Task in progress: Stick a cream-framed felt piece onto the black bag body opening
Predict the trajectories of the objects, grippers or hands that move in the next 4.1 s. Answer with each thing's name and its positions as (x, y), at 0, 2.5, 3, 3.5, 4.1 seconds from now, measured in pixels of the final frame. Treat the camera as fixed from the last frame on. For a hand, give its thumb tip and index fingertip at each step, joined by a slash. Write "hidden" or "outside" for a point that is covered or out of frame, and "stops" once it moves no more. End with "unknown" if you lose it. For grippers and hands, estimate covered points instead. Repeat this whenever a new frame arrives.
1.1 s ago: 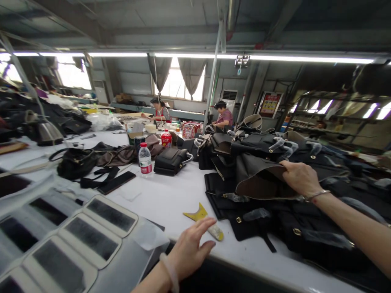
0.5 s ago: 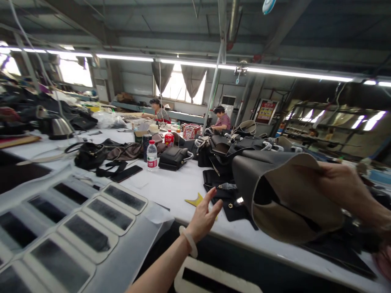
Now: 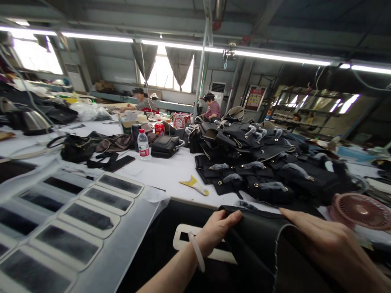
black leather bag body: (272, 252) (210, 251) (215, 256) (207, 255) (208, 255)
left hand: (241, 210)/(241, 217) (184, 213)/(175, 232) (182, 215)/(177, 233) (181, 220)/(175, 243) (174, 232)/(169, 247)

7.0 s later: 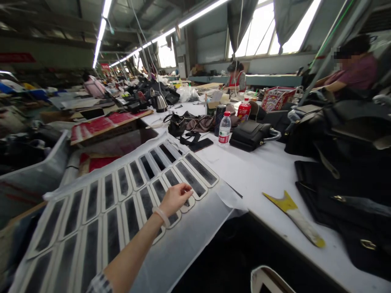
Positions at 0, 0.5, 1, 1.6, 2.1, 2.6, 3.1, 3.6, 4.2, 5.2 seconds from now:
black leather bag body: (272, 283) (272, 283) (272, 283) (272, 283) (272, 283) (272, 283) (272, 283) (272, 283) (272, 283) outside
cream-framed felt piece: (200, 169) (200, 169) (200, 169) (198, 168) (201, 152) (243, 184) (323, 253) outside outside hidden
left hand: (192, 191)/(192, 191) (183, 162)/(180, 158) (187, 171)/(183, 168) (189, 181)/(188, 175) (191, 182)/(189, 177) (191, 150)/(197, 146) (283, 228)/(287, 205) outside outside (248, 260)/(270, 285)

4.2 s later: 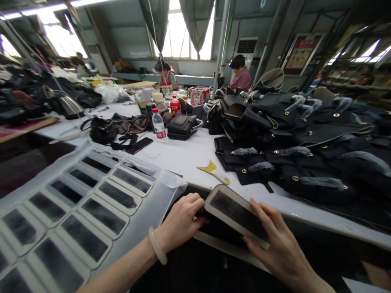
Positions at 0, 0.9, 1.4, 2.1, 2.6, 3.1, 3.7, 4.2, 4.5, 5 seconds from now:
black leather bag body: (231, 259) (213, 244) (215, 240) (214, 231) (218, 233) (222, 231) (231, 235) (230, 232) (228, 233) (226, 235)
cream-framed felt piece: (238, 216) hidden hidden (221, 230) (224, 234) (229, 236) (237, 240) (236, 240) (234, 240) (232, 239)
left hand: (205, 219)/(205, 216) (187, 215)/(203, 221) (187, 213)/(202, 216) (187, 215)/(200, 215) (188, 216)/(198, 212) (190, 216)/(199, 212) (193, 220)/(195, 231) (188, 215)/(196, 223) (189, 217)/(195, 214) (190, 215)/(201, 217)

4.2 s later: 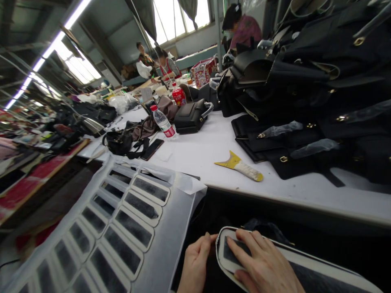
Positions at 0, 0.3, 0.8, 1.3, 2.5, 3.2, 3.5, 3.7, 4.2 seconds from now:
black leather bag body: (281, 273) (276, 270) (274, 269) (274, 270) (278, 272) (279, 272) (277, 272) (273, 265) (279, 269)
cream-framed felt piece: (290, 270) (285, 267) (282, 267) (282, 268) (286, 269) (286, 272) (283, 272) (278, 263) (285, 266)
left hand: (212, 233)/(224, 241) (215, 233)/(223, 226) (216, 229)/(230, 228) (216, 233)/(231, 230) (217, 234)/(234, 235) (225, 242)/(234, 233) (225, 243)/(231, 232) (227, 241)/(232, 228) (224, 235)/(231, 225)
right hand: (246, 263)/(229, 241) (244, 262)/(228, 240) (245, 262)/(227, 240) (245, 262)/(227, 240) (242, 263)/(227, 240) (241, 265)/(227, 241) (246, 267)/(228, 242) (249, 267)/(229, 237) (247, 259)/(232, 232)

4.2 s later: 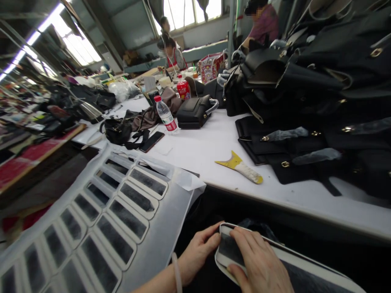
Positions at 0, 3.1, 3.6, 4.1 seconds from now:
black leather bag body: (272, 270) (273, 274) (283, 289) (279, 282)
cream-framed felt piece: (278, 269) (273, 274) (281, 284) (278, 276)
left hand: (220, 234)/(227, 224) outside (361, 292)/outside (348, 281)/outside

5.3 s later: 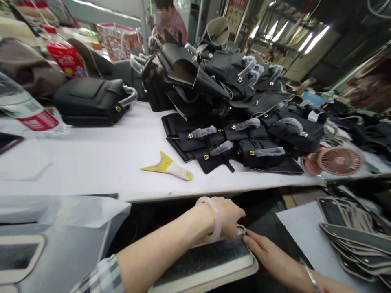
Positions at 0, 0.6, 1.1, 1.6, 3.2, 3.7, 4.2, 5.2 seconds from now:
black leather bag body: (205, 269) (209, 269) (201, 247) (203, 245) (210, 251) (208, 254) (209, 259) (210, 265)
left hand: (236, 229)/(242, 219) (156, 270)/(158, 247) (151, 269)/(159, 245) (154, 259)/(160, 238) (227, 234)/(237, 234) (228, 249)/(232, 236) (233, 253)/(233, 238) (227, 259)/(230, 249)
right hand: (242, 233)/(234, 234) (244, 246)/(234, 243) (241, 238)/(228, 228) (240, 233)/(227, 225) unknown

